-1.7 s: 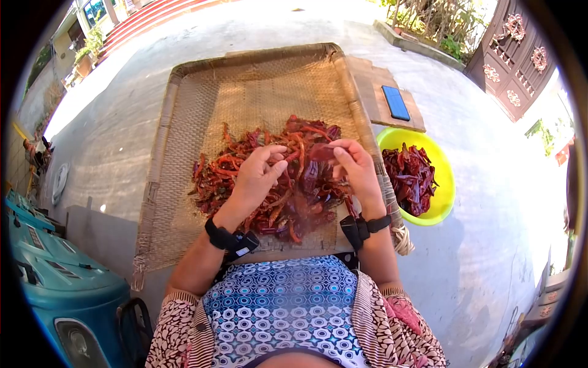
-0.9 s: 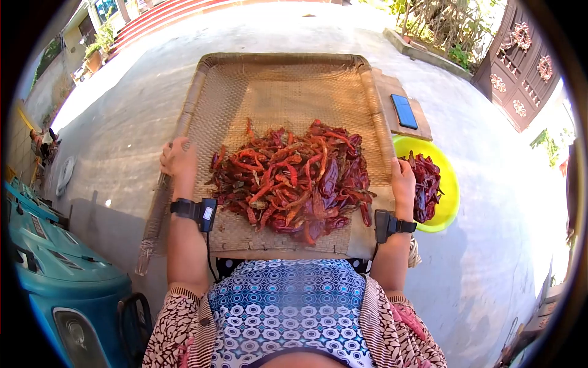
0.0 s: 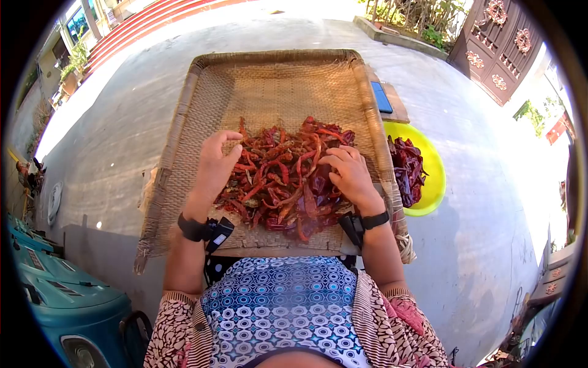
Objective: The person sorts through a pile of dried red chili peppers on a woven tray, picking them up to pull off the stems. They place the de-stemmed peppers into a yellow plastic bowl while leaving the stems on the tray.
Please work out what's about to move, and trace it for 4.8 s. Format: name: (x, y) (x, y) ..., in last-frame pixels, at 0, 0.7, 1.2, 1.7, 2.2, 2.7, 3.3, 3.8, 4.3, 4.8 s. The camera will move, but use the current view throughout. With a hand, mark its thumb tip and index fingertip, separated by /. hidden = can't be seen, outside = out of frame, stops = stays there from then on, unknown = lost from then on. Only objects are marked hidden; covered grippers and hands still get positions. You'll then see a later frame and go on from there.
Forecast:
dried red chili pepper: (318, 181) (311, 166) hidden hidden hidden hidden hidden hidden hidden hidden
dried red chili pepper: hidden hidden hidden hidden (289, 182) (322, 155) hidden hidden hidden hidden
dried red chili pepper: hidden hidden hidden hidden hidden hidden hidden (338, 157) (297, 170) hidden
left hand: (237, 146)/(236, 138) (297, 165)/(305, 167) (277, 172)/(287, 167) (273, 173)/(285, 166) (275, 175)/(283, 172) (276, 177)/(285, 172) (275, 177)/(284, 171) (275, 177)/(284, 171) (275, 177)/(285, 169) (275, 179)/(285, 174)
right hand: (334, 172)/(325, 163) (325, 170)/(323, 175) (356, 149)/(356, 144) (338, 150)/(340, 146) (306, 189)/(300, 179) (337, 163)/(335, 155) (345, 155)/(346, 153) (344, 151)/(348, 144) (316, 161)/(319, 157) (326, 197)/(319, 185)

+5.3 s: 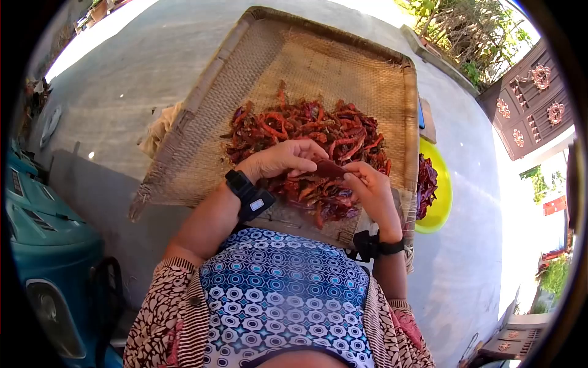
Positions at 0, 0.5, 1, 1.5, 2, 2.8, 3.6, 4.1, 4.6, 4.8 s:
dried red chili pepper: (328, 169) (398, 147) (393, 167) (393, 167) hidden hidden hidden hidden hidden hidden
dried red chili pepper: hidden hidden hidden (329, 167) (370, 156) hidden hidden hidden hidden hidden
left hand: (314, 169)/(324, 158) (314, 152)/(325, 143) (314, 151)/(323, 145) (314, 173)/(325, 165) (318, 160)/(324, 159) (310, 144)/(324, 140) (310, 130)/(327, 128) (292, 210)/(302, 194) (304, 179)/(307, 173) (308, 171)/(309, 168)
right hand: (348, 177)/(344, 171) (410, 163)/(409, 157) (337, 204)/(335, 192) (341, 162)/(344, 159) (376, 165)/(379, 154) (401, 175)/(402, 168) (340, 207)/(338, 194) (381, 177)/(381, 173) (349, 182)/(345, 174) (326, 186)/(324, 182)

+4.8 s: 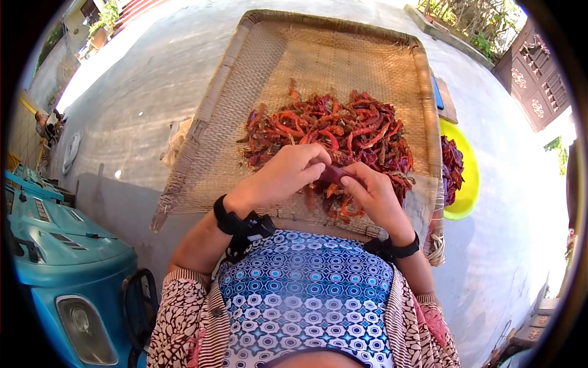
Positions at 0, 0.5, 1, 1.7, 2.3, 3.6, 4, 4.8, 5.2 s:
dried red chili pepper: (333, 174) (470, 159) hidden hidden hidden hidden hidden hidden hidden
dried red chili pepper: hidden hidden hidden hidden (327, 179) (456, 158) hidden hidden hidden
left hand: (323, 168)/(325, 164) (313, 179)/(315, 163) (330, 159)/(330, 149) (284, 190)/(285, 177) (303, 192)/(312, 180) (300, 187)/(302, 176) (311, 155)/(315, 154) (309, 165)/(312, 156) (328, 177)/(327, 172)
right hand: (344, 181)/(343, 177) (470, 162)/(457, 152) (362, 170)/(368, 155) (456, 159)/(463, 151) (344, 182)/(340, 171) (449, 156)/(456, 148) (335, 175)/(334, 164) (440, 157)/(431, 149) (340, 179)/(340, 173)

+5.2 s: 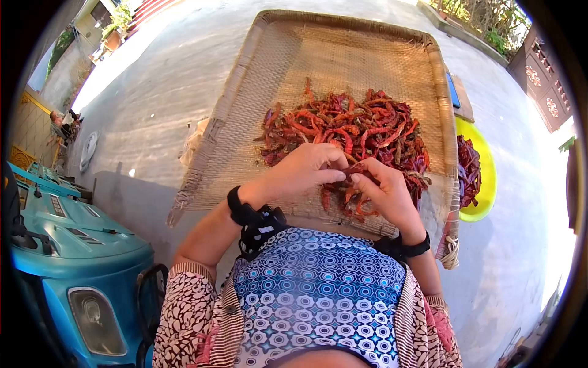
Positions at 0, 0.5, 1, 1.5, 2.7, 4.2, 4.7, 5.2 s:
dried red chili pepper: (417, 200) (417, 200) (411, 193) (421, 172) hidden hidden hidden hidden
left hand: (342, 177)/(342, 172) (343, 186)/(351, 175) (314, 155)/(324, 146) (291, 128)/(294, 112) (310, 143)/(307, 130) (346, 170)/(349, 157) (364, 142)/(365, 126) (365, 149)/(369, 147)
right hand: (355, 178)/(355, 172) (463, 159)/(457, 153) (415, 207)/(421, 196) (425, 186)/(430, 175) (389, 165)/(384, 162) (467, 150)/(454, 143) (420, 163)/(413, 157) (386, 164)/(380, 165)

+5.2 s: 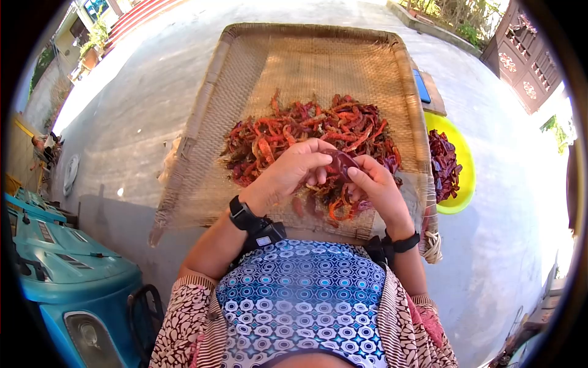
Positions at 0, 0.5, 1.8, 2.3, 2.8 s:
left hand: (329, 156)/(334, 154) (351, 200)/(352, 187) (332, 171)/(329, 163) (336, 177)/(334, 171) (331, 179)/(333, 170)
right hand: (352, 169)/(346, 170) (412, 156)/(402, 152) (423, 157)/(413, 150) (351, 180)/(351, 169) (362, 173)/(359, 174)

